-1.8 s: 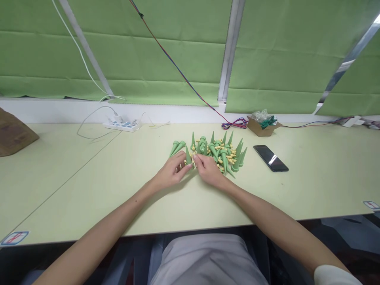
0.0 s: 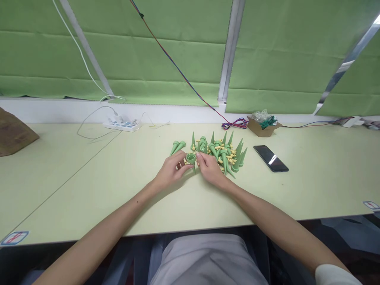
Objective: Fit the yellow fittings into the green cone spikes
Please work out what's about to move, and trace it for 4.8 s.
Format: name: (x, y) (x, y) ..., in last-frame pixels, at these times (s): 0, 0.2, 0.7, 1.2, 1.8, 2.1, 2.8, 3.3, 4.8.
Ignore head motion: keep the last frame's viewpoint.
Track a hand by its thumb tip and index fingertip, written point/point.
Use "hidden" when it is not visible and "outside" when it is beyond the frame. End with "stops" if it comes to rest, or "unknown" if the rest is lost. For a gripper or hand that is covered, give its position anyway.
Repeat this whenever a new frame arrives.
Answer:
green cone spike: (191, 160) (191, 159) (191, 160) (190, 162) (190, 164) (189, 164) (191, 163) (190, 165) (187, 169)
left hand: (193, 164)/(185, 167) (193, 163)/(187, 165) (192, 160)/(192, 150) (190, 158)/(190, 156) (191, 156)/(188, 159) (191, 155)/(187, 159) (194, 158)/(191, 158) (192, 156)/(188, 159) (196, 157)/(195, 160)

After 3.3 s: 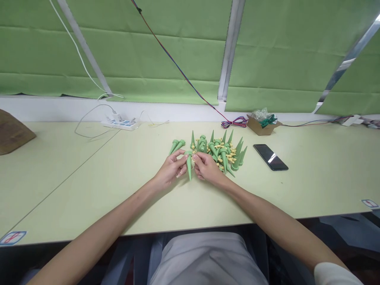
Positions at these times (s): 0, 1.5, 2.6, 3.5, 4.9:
green cone spike: (189, 164) (186, 168) (186, 167) (188, 172) (188, 170)
right hand: (190, 155)/(197, 164) (192, 158)/(196, 168) (189, 158)/(193, 168) (194, 153)/(200, 165) (195, 157)/(193, 157)

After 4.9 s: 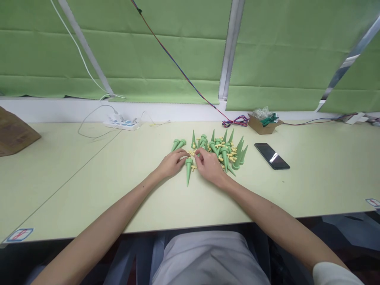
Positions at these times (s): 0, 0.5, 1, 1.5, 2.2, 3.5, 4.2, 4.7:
green cone spike: (189, 169) (189, 169) (189, 169) (189, 169) (189, 169) (188, 172) (182, 163) (184, 160)
yellow valve fitting: (194, 167) (194, 167) (194, 167) (194, 167) (194, 167) (194, 167) (186, 161) hidden
left hand: (186, 158)/(191, 159) (186, 157)/(186, 157) (185, 154)/(185, 155) (185, 150)/(188, 148) (187, 154)/(190, 150) (191, 160)/(191, 162) (184, 150)/(184, 151) (189, 152)/(187, 150)

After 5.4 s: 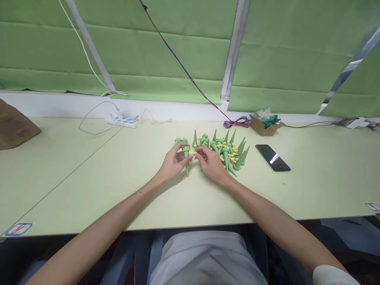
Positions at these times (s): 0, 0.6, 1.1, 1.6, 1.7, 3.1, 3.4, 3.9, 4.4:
right hand: (196, 154)/(194, 154) (196, 152)/(196, 158) (197, 150)/(201, 161) (197, 152)/(197, 157) (196, 152)/(197, 157) (197, 149)/(200, 161) (196, 152)/(196, 155) (196, 150)/(200, 162) (194, 154)/(195, 155)

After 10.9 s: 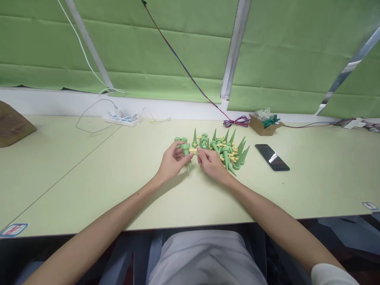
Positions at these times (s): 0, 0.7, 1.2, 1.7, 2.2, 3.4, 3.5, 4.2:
green cone spike: (186, 154) (188, 157) (191, 150) (217, 135) (217, 145) stops
green cone spike: (177, 140) (177, 140) (177, 140) (177, 140) (181, 143) (182, 145) (183, 144) (188, 141)
green cone spike: (183, 140) (183, 140) (183, 140) (183, 140) (186, 145) (188, 145) stops
left hand: (195, 154)/(188, 147) (192, 151)/(188, 150) (187, 147)/(188, 142) (181, 150)/(182, 155) (183, 154)/(183, 161) (187, 156)/(189, 150) (188, 156)/(191, 149) (194, 155)/(196, 150)
right hand: (197, 148)/(201, 163) (188, 164)/(190, 156) (192, 159)/(197, 153) (217, 141)/(219, 140) (217, 147)/(216, 144) (186, 177)/(185, 181) stops

